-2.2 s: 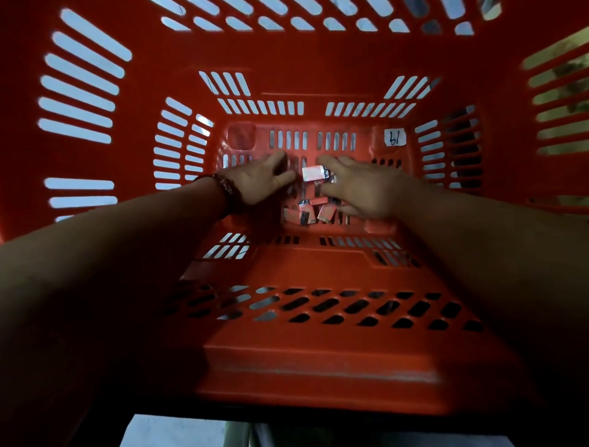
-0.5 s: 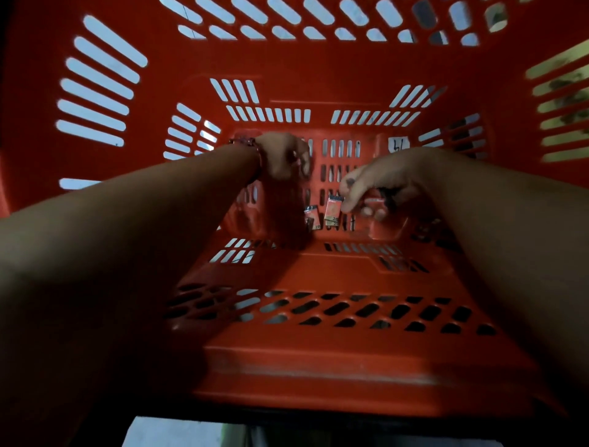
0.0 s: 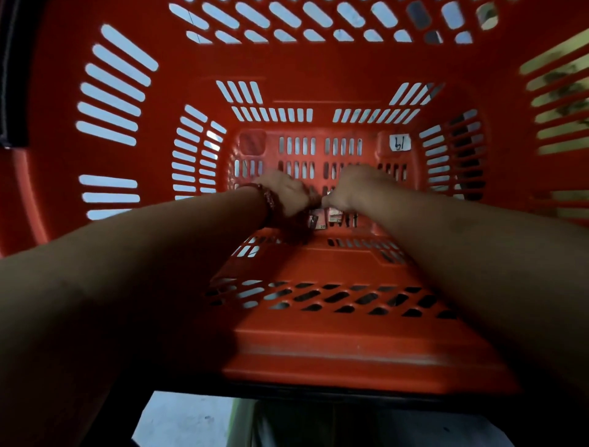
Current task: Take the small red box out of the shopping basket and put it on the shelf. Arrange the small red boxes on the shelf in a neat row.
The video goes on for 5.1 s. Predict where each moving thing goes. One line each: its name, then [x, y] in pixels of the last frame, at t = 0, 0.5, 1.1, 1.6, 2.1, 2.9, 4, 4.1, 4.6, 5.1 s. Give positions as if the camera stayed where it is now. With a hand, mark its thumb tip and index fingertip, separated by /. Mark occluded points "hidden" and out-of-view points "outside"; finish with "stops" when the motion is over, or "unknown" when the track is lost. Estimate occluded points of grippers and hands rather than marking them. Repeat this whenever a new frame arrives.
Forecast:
handful of small red boxes: [302, 175] [306, 193] [328, 197] hidden hidden hidden hidden hidden hidden hidden
handful of small red boxes: hidden hidden [345, 185] [333, 140] [299, 7] hidden hidden hidden hidden hidden
right hand: [318, 204]/[345, 191] [332, 208]/[350, 203] [341, 203]/[349, 197] unknown

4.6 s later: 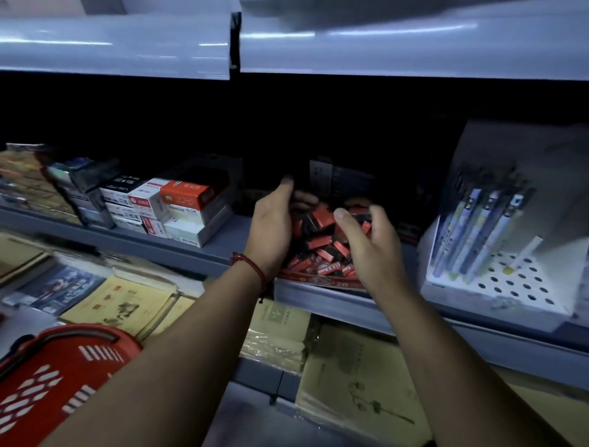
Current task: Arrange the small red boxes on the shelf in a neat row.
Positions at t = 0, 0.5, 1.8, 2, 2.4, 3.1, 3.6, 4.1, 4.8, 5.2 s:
red cardboard display tray: [324, 253] [320, 252] [332, 271] [335, 268] [332, 269] [321, 264] stops
small red box: hidden [289, 238] [289, 238] [289, 238] [301, 249] [284, 218] [294, 225] stops
small red box: hidden hidden hidden hidden hidden hidden hidden hidden [299, 281] [300, 262]
small red box: hidden hidden hidden hidden hidden hidden hidden [313, 262] [312, 251] [319, 245]
left hand: [287, 174]/[320, 201] [269, 188]/[302, 187] [283, 216]/[307, 217] [287, 260]/[296, 215] [292, 272]/[298, 230] [278, 223]/[277, 220] [285, 225]/[289, 230] [307, 287]/[298, 279] [318, 279]/[298, 276] [321, 286]/[295, 281]
right hand: [339, 209]/[342, 221] [353, 203]/[349, 230] [372, 218]/[351, 215] [377, 240]/[366, 211] [376, 230]/[367, 214] [362, 233]/[350, 226] [346, 250]/[337, 243] [318, 294]/[320, 268] [317, 256]/[317, 249] [328, 243]/[326, 238]

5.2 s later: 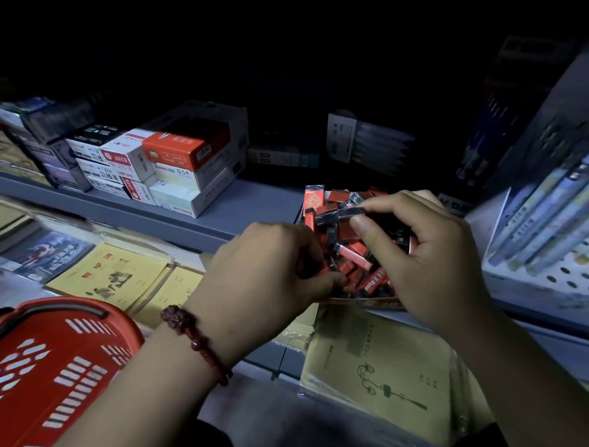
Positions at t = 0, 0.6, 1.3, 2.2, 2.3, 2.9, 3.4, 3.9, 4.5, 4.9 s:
red cardboard display tray: [354, 255] [354, 255] [354, 255] [354, 255] [354, 255] [338, 242] [335, 242] [338, 243] [344, 243] [344, 243]
small red box: [327, 243] [332, 206] [317, 179] stops
small red box: [350, 221] [358, 211] [360, 213] [359, 205] [359, 205] hidden hidden hidden hidden hidden
left hand: [351, 274]/[315, 266] [325, 198]/[322, 209] [306, 168]/[316, 184] [315, 248]/[313, 257] [321, 262]/[318, 270] [332, 282]/[297, 231] [327, 288]/[292, 237] [328, 286]/[304, 237] [350, 258]/[338, 257] [324, 245]/[312, 260]
right hand: [361, 220]/[358, 213] [369, 206]/[365, 200] [371, 208]/[371, 193] [358, 238]/[355, 230] [351, 251]/[350, 254] [344, 249]/[317, 253] [347, 258]/[314, 270] [354, 249]/[313, 259] [360, 252]/[341, 257] [364, 251]/[332, 252]

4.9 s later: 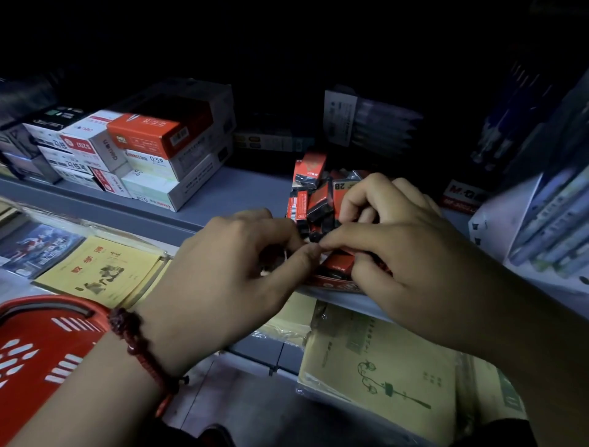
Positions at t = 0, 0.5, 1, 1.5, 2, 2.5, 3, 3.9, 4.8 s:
small red box: hidden hidden [336, 229] [331, 251] [328, 260] [331, 261] stops
left hand: [317, 245]/[304, 261] [312, 228]/[305, 256] [326, 230]/[321, 222] [324, 241]/[319, 232] [294, 248]/[310, 256] [319, 241]/[320, 245] [315, 242]/[326, 246] [333, 271]/[338, 247] [345, 294]/[303, 242]
right hand: [365, 251]/[328, 252] [358, 259]/[335, 265] [346, 226]/[352, 236] [335, 241]/[334, 228] [331, 252]/[340, 251] [341, 259]/[335, 239] [356, 244]/[349, 227] stops

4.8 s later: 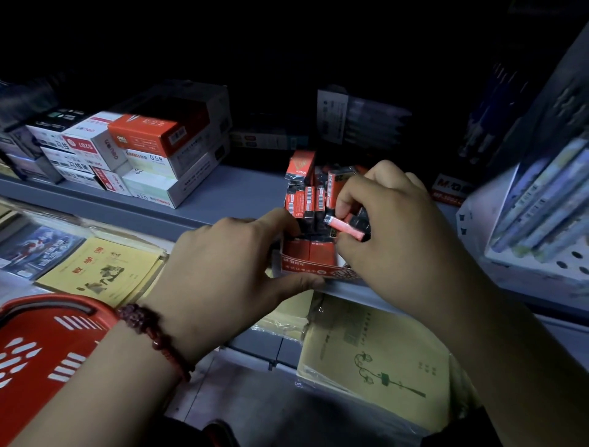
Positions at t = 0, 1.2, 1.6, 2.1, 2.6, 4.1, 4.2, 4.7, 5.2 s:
small red box: hidden [370, 247] [369, 245] [368, 242] [364, 238] [350, 247] [350, 247] [352, 244] [355, 245]
left hand: [336, 280]/[297, 233] [376, 248]/[354, 258] [373, 284]/[348, 261] [357, 262]/[352, 248] [355, 242]/[359, 213] [342, 242]/[340, 249] [349, 240]/[342, 247] [361, 243]/[341, 251] [358, 249]/[339, 252]
right hand: [349, 234]/[344, 219] [399, 167]/[380, 159] [374, 250]/[362, 257] [347, 247]/[351, 248] [359, 220]/[362, 227] [359, 230]/[358, 237] [361, 229]/[358, 236] [357, 234]/[361, 238] [365, 232]/[367, 236]

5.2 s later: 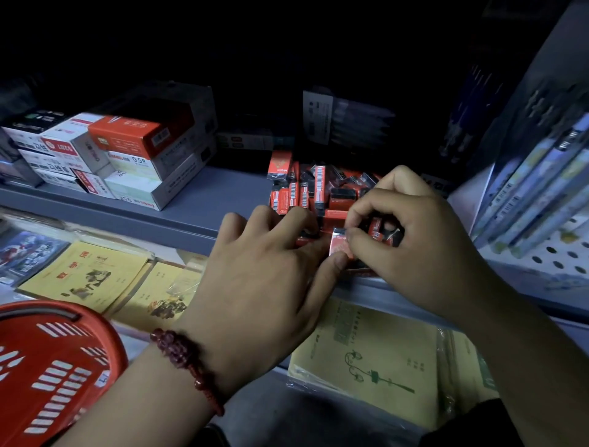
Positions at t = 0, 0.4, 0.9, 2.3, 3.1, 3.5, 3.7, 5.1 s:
small red box: hidden hidden hidden hidden [340, 206] [344, 222] [361, 225] [370, 223]
left hand: [341, 249]/[325, 252] [338, 246]/[330, 235] [338, 243]/[330, 224] [387, 230]/[350, 251] [312, 205]/[316, 218] [336, 200]/[342, 192] [320, 213]/[342, 214] [315, 192]/[310, 198]
right hand: [349, 231]/[351, 235] [347, 231]/[349, 234] [341, 238]/[347, 252] [417, 205]/[379, 210] [383, 201]/[364, 198] [344, 224]/[340, 202] [360, 222]/[346, 206] [382, 211]/[392, 216]

